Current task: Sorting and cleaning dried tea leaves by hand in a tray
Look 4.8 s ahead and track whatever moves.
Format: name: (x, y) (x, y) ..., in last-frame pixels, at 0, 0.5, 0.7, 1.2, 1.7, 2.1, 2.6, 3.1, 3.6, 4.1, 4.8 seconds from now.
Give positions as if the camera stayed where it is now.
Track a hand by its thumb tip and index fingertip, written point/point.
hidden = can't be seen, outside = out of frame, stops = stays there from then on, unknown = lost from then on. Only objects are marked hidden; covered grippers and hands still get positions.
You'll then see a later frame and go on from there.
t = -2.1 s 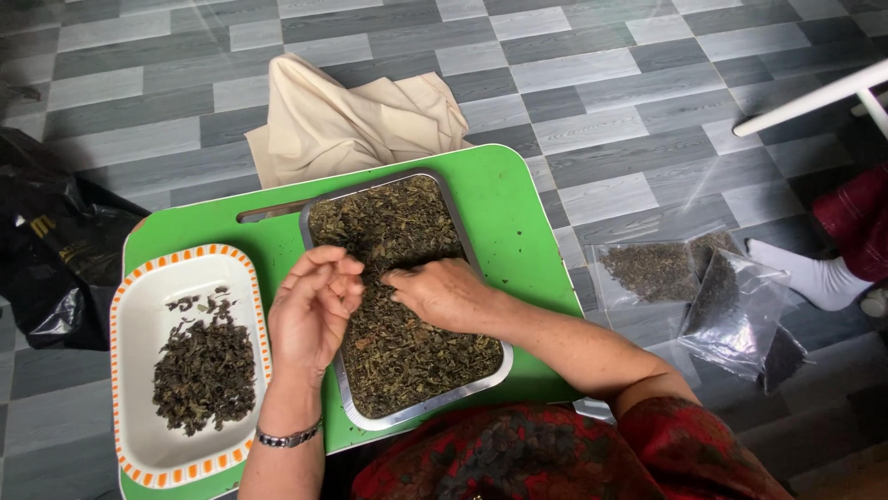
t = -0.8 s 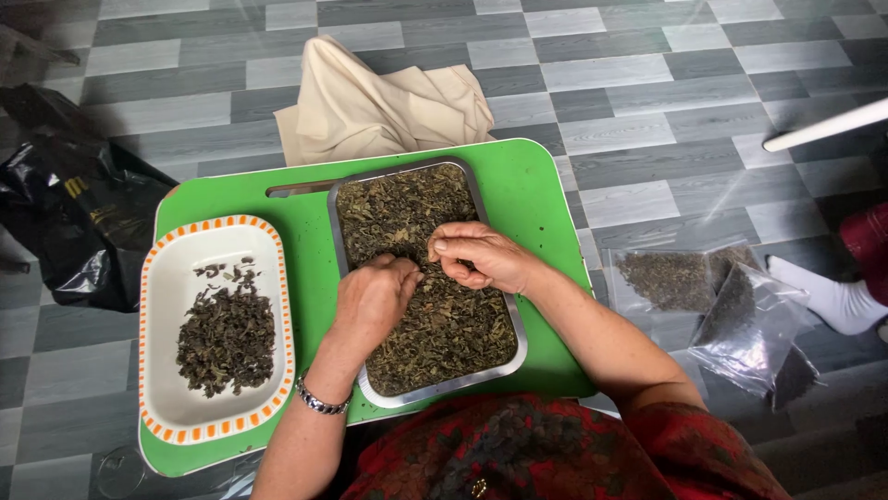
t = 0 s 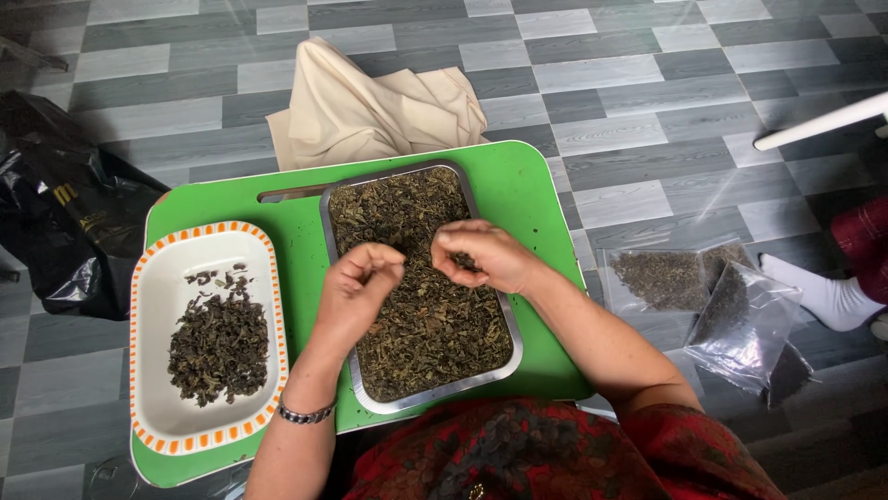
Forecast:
left hand: (400, 269)/(404, 257) (408, 269)/(406, 262) (408, 270)/(408, 263) (432, 302)/(439, 295) (429, 297)/(436, 297) (367, 272)/(362, 265) (355, 262)/(376, 253) (372, 257)/(389, 261) (418, 289)/(419, 280) (408, 286)/(413, 287) (383, 260)/(388, 266)
right hand: (444, 237)/(436, 260) (423, 310)/(428, 295) (426, 293)/(430, 296) (439, 258)/(433, 267) (442, 253)/(436, 261) (411, 292)/(409, 301) (415, 287)/(408, 294) (422, 267)/(415, 281) (434, 241)/(429, 265) (438, 252)/(435, 261) (426, 276)/(419, 284)

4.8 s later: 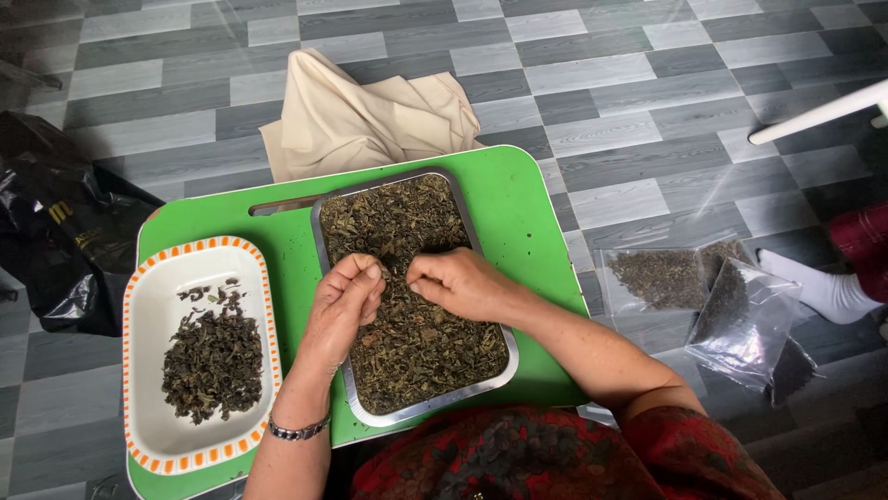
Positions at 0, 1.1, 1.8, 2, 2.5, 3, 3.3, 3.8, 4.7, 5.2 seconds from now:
small bunch of dried tea leaves: hidden hidden hidden (364, 285) (379, 285) (394, 285) (403, 285) (357, 281) (352, 292) (350, 289)
left hand: (374, 269)/(379, 275) (408, 288)/(416, 281) (379, 268)/(397, 272) (363, 270)/(384, 264) (423, 318)/(420, 305) (408, 291)/(415, 293) (399, 289)/(407, 288) (354, 273)/(357, 260) stops
right hand: (418, 284)/(412, 292) (439, 225)/(440, 261) (438, 224)/(438, 261) (438, 228)/(436, 259) (431, 244)/(427, 271) (431, 241)/(429, 270) (430, 241)/(428, 270) (409, 283)/(406, 295) (412, 310)/(399, 310) (391, 323)/(391, 334)

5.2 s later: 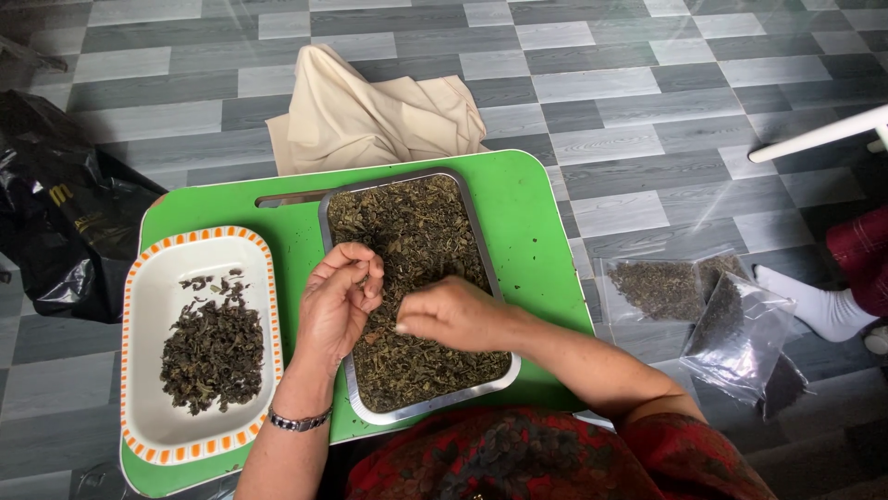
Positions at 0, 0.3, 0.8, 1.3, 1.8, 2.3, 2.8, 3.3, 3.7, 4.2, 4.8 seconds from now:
handful of dark dried tea leaves: hidden hidden (460, 287) (453, 271) (461, 271) (469, 272) (477, 272) (466, 263) (340, 229) hidden hidden
left hand: (366, 268)/(368, 256) (366, 268)/(370, 256) (368, 263)/(373, 253) (373, 261)/(381, 252) (379, 261)/(387, 252) (394, 265)/(401, 257) (410, 280)/(412, 272) (365, 249)/(389, 246) (363, 251)/(381, 251) (366, 248)/(382, 244) (205, 310)/(212, 271)
right hand: (400, 319)/(399, 330) (405, 336)/(404, 343) (429, 268)/(422, 275) (439, 254)/(432, 256) (440, 241)/(436, 255) (446, 266)/(429, 261) (449, 249)/(444, 255) (449, 226)/(427, 249) (331, 169)/(295, 199) (136, 265)/(116, 242) (452, 187)/(420, 189)

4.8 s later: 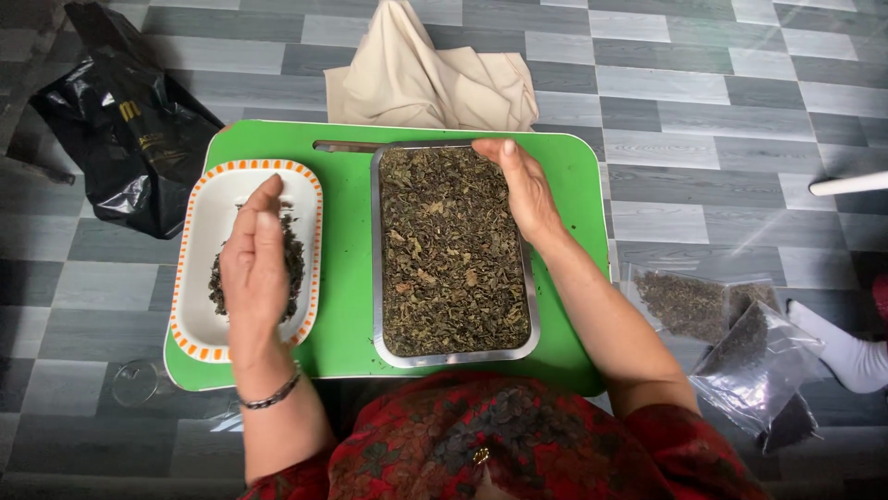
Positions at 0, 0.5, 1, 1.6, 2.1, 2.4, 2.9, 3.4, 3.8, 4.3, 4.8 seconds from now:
small pale tea leaf: hidden hidden hidden hidden hidden hidden hidden (255, 293) (322, 276) hidden hidden
left hand: (267, 213)/(276, 182) (255, 316)/(249, 317) (262, 316)/(263, 310) (268, 316)/(265, 314) (270, 315)/(265, 314) (266, 314)/(261, 309) (280, 318)/(275, 314) (252, 307)/(255, 306) (320, 287)/(326, 284) (374, 206)/(384, 188) (383, 199)/(396, 183)
right hand: (511, 142)/(476, 144) (491, 169)/(466, 173) (493, 169)/(467, 177) (495, 168)/(468, 178) (494, 169)/(468, 178) (495, 168)/(469, 178) (495, 169)/(469, 179) (496, 169)/(469, 179) (496, 169)/(469, 180) (472, 183)/(462, 182) (457, 211)/(443, 183)

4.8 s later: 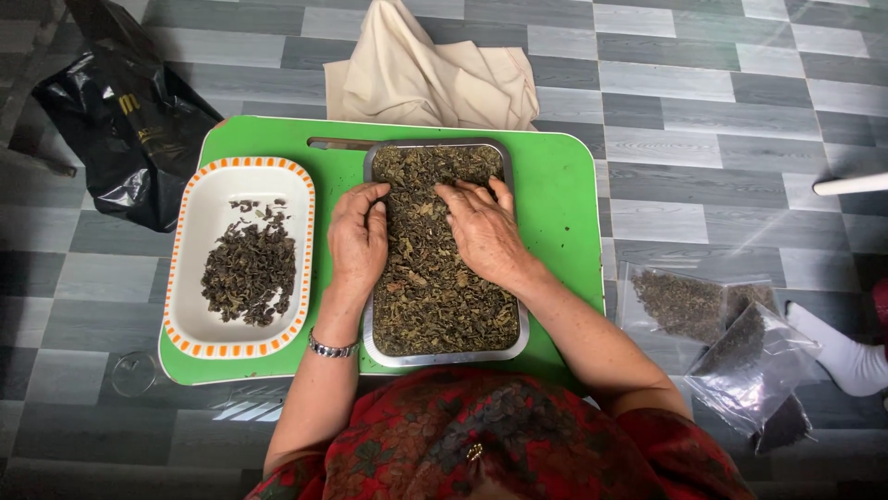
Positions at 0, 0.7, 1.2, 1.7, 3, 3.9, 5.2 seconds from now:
left hand: (376, 203)/(389, 188) (383, 220)/(398, 205) (390, 218)/(398, 213) (394, 220)/(401, 215) (381, 359)/(338, 219) (425, 200)/(430, 190) (416, 197)/(422, 192)
right hand: (450, 216)/(436, 187) (436, 234)/(442, 199) (428, 315)/(420, 317) (451, 269)/(446, 274) (470, 414)/(431, 267) (441, 239)/(444, 225) (451, 211)/(442, 207)

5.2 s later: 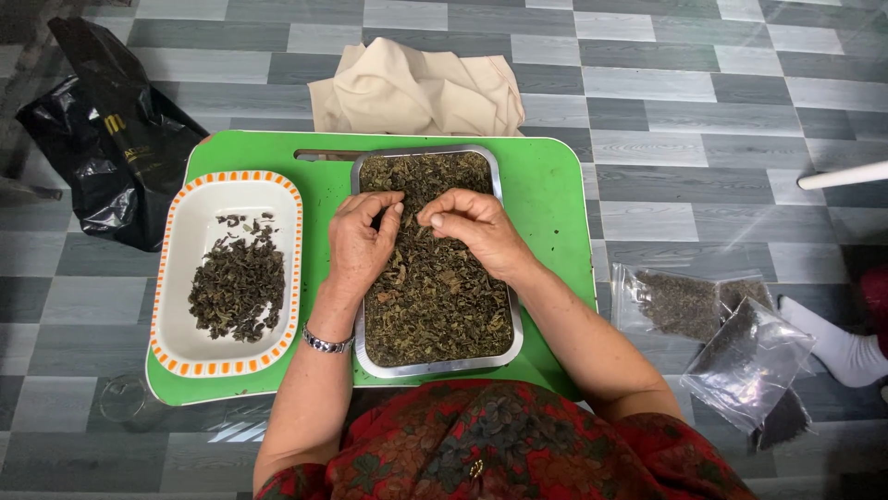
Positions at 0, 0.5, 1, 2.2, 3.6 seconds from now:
left hand: (399, 203)/(404, 197) (402, 210)/(405, 201) (414, 228)/(412, 220) (412, 234)/(408, 225) (426, 234)/(421, 223)
right hand: (434, 216)/(424, 212) (452, 188)/(443, 197) (448, 207)/(446, 209) (446, 243)/(445, 252) (439, 216)/(443, 230)

